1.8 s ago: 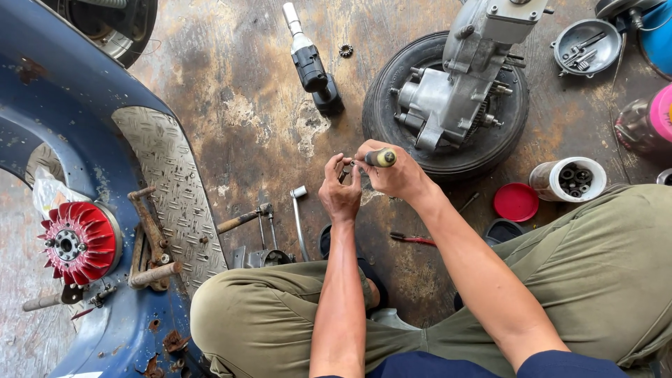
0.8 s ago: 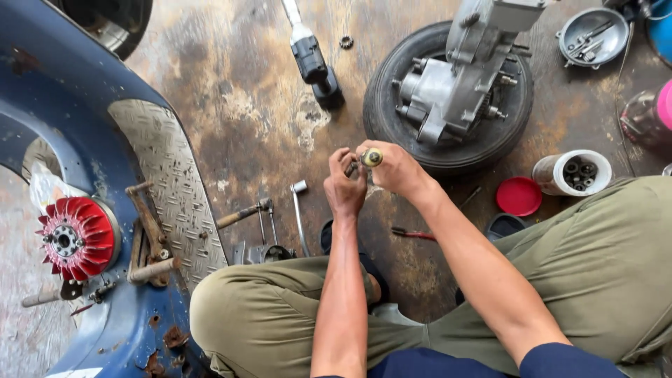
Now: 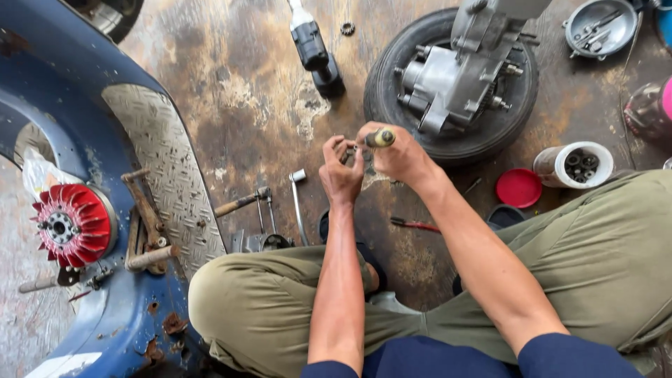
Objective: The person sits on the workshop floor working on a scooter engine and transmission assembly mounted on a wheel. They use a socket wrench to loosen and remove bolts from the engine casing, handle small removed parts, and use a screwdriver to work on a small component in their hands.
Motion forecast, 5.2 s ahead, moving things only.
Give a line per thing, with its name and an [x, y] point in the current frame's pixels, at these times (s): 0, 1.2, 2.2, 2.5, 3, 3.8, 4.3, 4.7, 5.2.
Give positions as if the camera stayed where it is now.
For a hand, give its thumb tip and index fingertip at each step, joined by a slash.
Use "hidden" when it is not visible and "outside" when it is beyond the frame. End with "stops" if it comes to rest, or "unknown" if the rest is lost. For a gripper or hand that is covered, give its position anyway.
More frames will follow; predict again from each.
black and yellow screwdriver: [374, 141] [388, 118] [388, 136] [391, 137] [438, 100] [447, 85] [420, 98] [397, 122] [396, 116]
small dark metal part: [348, 153] [344, 153] [341, 151] [342, 151] [339, 151] [335, 141] [336, 143] [339, 147] [335, 149]
left hand: [357, 150]/[341, 138] [357, 145]/[350, 140] [353, 142]/[338, 132] [351, 143]/[331, 132] [350, 141]/[333, 131] [321, 140]/[328, 133] [323, 142]/[332, 138] [326, 142]/[333, 142] [320, 146]/[330, 146]
right hand: [374, 141]/[359, 145] [359, 133]/[363, 137] [354, 139]/[362, 143] [355, 140]/[362, 144] [378, 111]/[382, 116] [379, 112]/[378, 116] [363, 125]/[366, 126] [351, 134]/[357, 135] [352, 134]/[359, 137]

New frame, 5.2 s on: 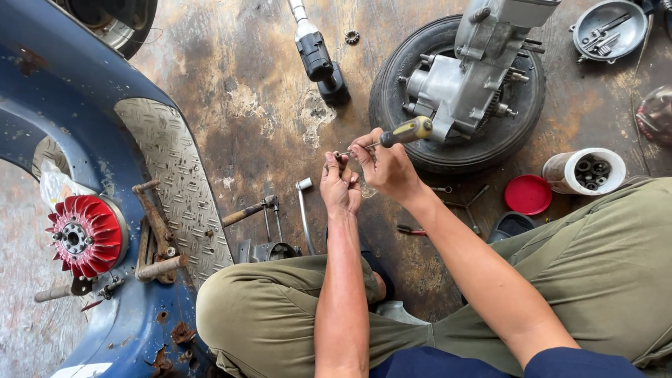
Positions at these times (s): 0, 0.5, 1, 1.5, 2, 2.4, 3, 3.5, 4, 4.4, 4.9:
black and yellow screwdriver: [391, 139] [394, 135] [401, 134] [375, 152] [362, 130] [373, 200] [385, 198] stops
small dark metal part: [339, 158] [337, 157] [336, 158] [337, 158] [323, 160] [320, 159] [330, 153] [340, 151] [338, 156] stops
small red-handled wire brush: [416, 231] [416, 231] [416, 231] [416, 231] [416, 231] [416, 231] [404, 241] [321, 233] [323, 252] [360, 233] [393, 207]
left hand: [324, 155]/[334, 154] [324, 153]/[332, 152] [326, 155]/[329, 154] [330, 151]/[332, 151] [312, 154]/[322, 154] [310, 152]/[318, 155] [321, 149]/[331, 150] [330, 145]/[340, 145] [332, 146]/[341, 147] [336, 145]/[343, 151] [330, 146]/[345, 164]
right hand: [355, 145]/[362, 147] [355, 140]/[364, 143] [367, 130]/[373, 136] [350, 149]/[358, 153] [368, 151]/[374, 150] [396, 207]/[398, 212] [415, 226]/[418, 226] [379, 166]/[370, 165] [378, 167]/[372, 166] [382, 163]/[378, 165] [386, 155]/[378, 155]

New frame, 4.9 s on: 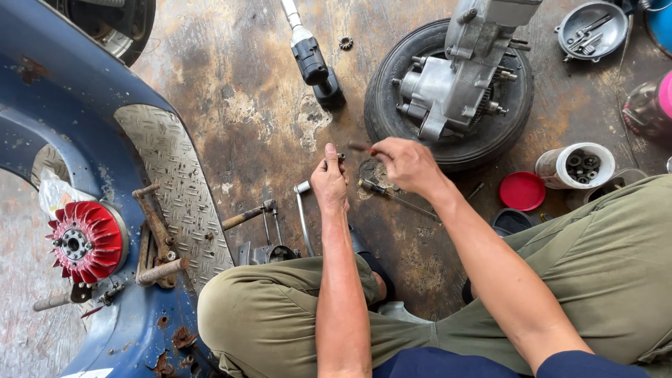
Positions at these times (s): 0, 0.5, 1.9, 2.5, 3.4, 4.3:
small red-handled wire brush: [373, 150] [364, 157] [379, 156] [377, 151] [379, 164] [378, 167]
left hand: [327, 146]/[341, 164] [328, 146]/[345, 159] [333, 149]/[343, 166] [322, 149]/[342, 166] [338, 154]/[343, 158] [339, 151]/[354, 168]
right hand: [381, 153]/[373, 154] [367, 163]/[363, 163] [373, 163]/[376, 171] [365, 167]/[358, 168] [363, 169]/[365, 175] [363, 173]/[361, 177]

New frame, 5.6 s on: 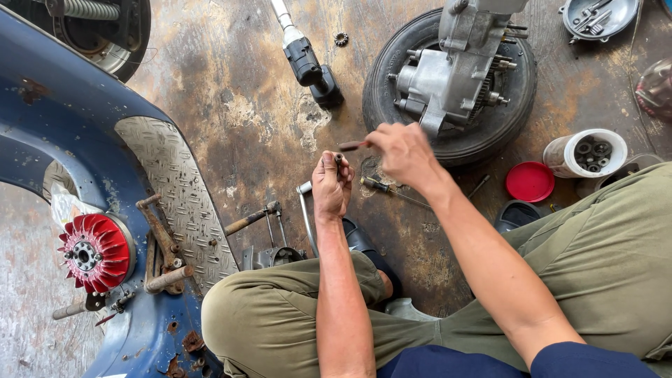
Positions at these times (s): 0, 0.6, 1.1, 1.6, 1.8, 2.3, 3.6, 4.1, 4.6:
black and yellow screwdriver: [387, 189] [387, 189] [387, 189] [387, 189] [387, 189] [348, 173] hidden hidden hidden
small dark metal part: [337, 160] [342, 164] [320, 184] [314, 177] [311, 177] [300, 168] [347, 168] stops
small red-handled wire brush: [368, 144] [369, 133] [384, 92] [395, 218] [410, 221] stops
left hand: [323, 152]/[341, 159] [332, 156]/[349, 164] [324, 188]/[331, 178] [322, 172]/[317, 165] [320, 172]/[315, 159] [319, 172]/[312, 153] [352, 171]/[356, 160] stops
right hand: [373, 140]/[369, 146] [374, 130]/[361, 135] [390, 142]/[386, 140] [393, 213]/[403, 208] [413, 203]/[415, 197] [385, 189]/[385, 183] [422, 138]/[428, 140] [401, 165]/[406, 163] [406, 161]/[411, 159]

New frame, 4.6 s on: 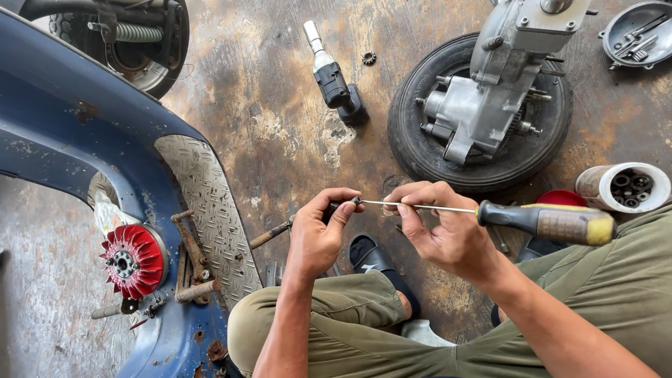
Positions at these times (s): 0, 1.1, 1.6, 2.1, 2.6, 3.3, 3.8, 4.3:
black and yellow screwdriver: [488, 213] [480, 209] [482, 221] [483, 228] [477, 231] [523, 240] [506, 257] [489, 245]
small dark metal part: [348, 204] [352, 204] [350, 202] [351, 202] [350, 205] [346, 231] [347, 218] [349, 212]
left hand: [351, 205]/[360, 196] [355, 206]/[361, 196] [350, 201]/[361, 198] [350, 200]/[362, 196] [347, 196]/[362, 205] [340, 214]/[361, 234] [341, 208]/[357, 213] [347, 210]/[356, 207]
right hand: [400, 207]/[405, 205] [398, 203]/[401, 206] [397, 204]/[401, 207] [397, 209]/[401, 212] [394, 215]/[397, 216] [426, 223]/[439, 207] [404, 240]/[413, 225] [396, 230]/[401, 222]

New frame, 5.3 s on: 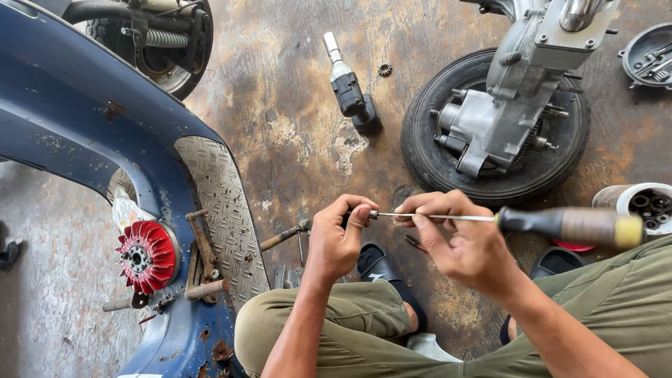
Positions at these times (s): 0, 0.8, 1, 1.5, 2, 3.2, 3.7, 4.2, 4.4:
black and yellow screwdriver: [508, 219] [493, 245] [512, 194] [497, 237] [502, 201] [542, 178] [547, 221] [524, 260] [520, 261]
small dark metal part: [368, 214] [368, 214] [367, 214] [367, 212] [364, 215] [363, 228] [363, 224] [367, 217] [365, 213]
left hand: [365, 207]/[378, 210] [368, 207]/[377, 210] [367, 207]/[377, 209] [366, 201]/[373, 213] [367, 203]/[376, 208] [356, 220]/[373, 221] [355, 218]/[368, 216] [362, 216]/[370, 210] [358, 209]/[369, 206]
right hand: [416, 220]/[417, 216] [411, 227]/[414, 226] [423, 210]/[423, 210] [413, 223]/[414, 225] [415, 214]/[416, 212] [458, 196]/[462, 183] [443, 229]/[454, 213] [420, 237]/[429, 224] [417, 235]/[426, 225]

